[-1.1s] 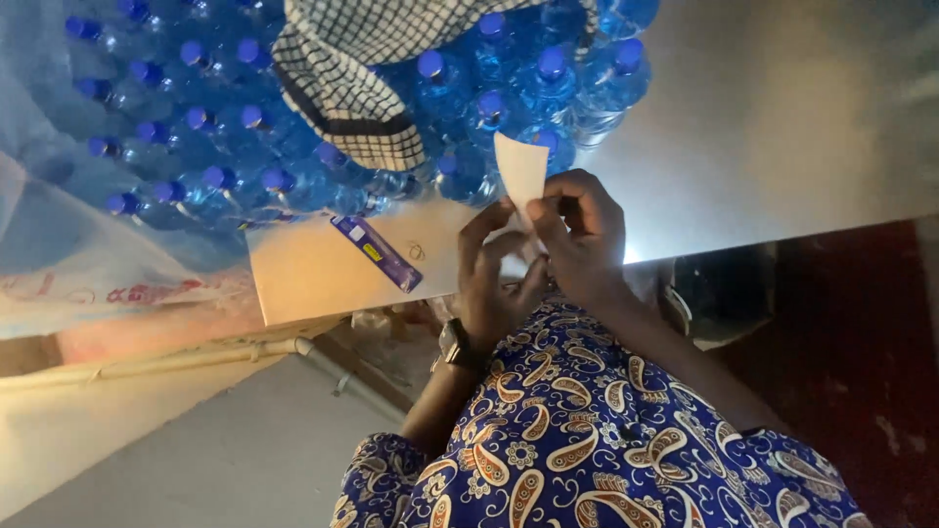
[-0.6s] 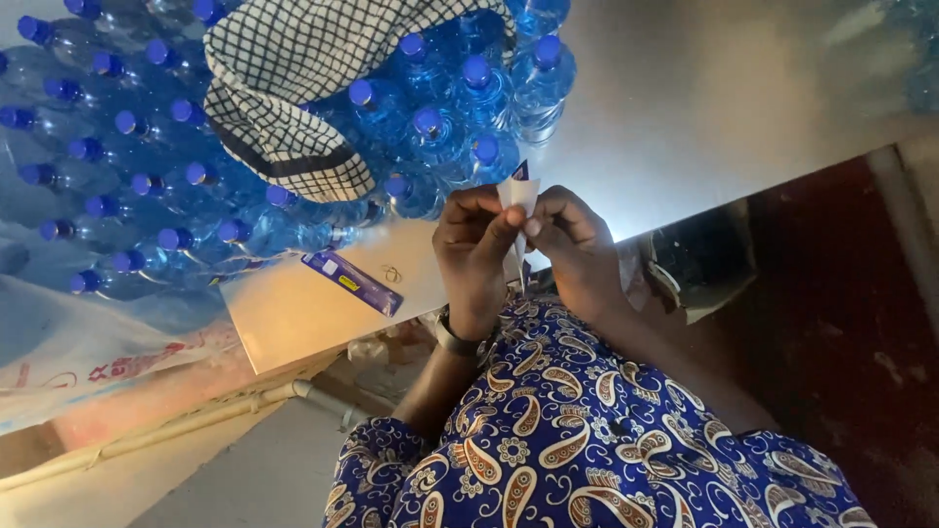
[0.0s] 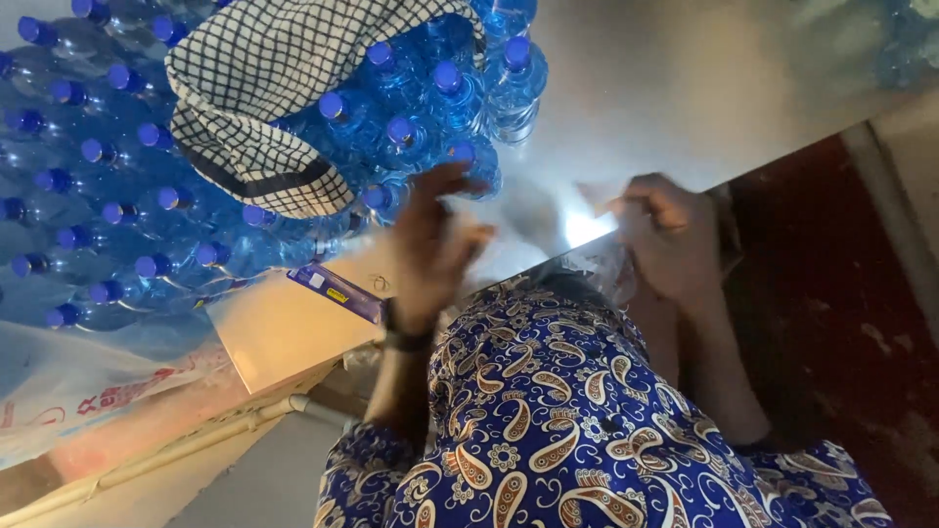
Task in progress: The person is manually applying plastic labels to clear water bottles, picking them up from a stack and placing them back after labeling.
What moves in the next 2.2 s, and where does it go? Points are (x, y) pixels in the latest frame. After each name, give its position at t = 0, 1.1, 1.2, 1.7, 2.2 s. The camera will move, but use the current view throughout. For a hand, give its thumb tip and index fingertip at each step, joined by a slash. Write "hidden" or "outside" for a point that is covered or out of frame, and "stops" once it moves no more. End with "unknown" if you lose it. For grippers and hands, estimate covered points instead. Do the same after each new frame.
purple bottle label with white back: hidden (465, 153) (489, 154) (499, 151) (581, 137)
white label backing strip: (605, 202) (887, 196) (746, 289) (610, 269) (621, 259)
left hand: (466, 222)/(469, 209) (403, 164)/(412, 167) (438, 159)/(443, 164) (468, 168)/(463, 172) (554, 213)/(541, 185)
right hand: (621, 206)/(619, 194) (892, 288)/(916, 281) (761, 291)/(785, 261) (633, 257)/(631, 248) (608, 300)/(623, 284)

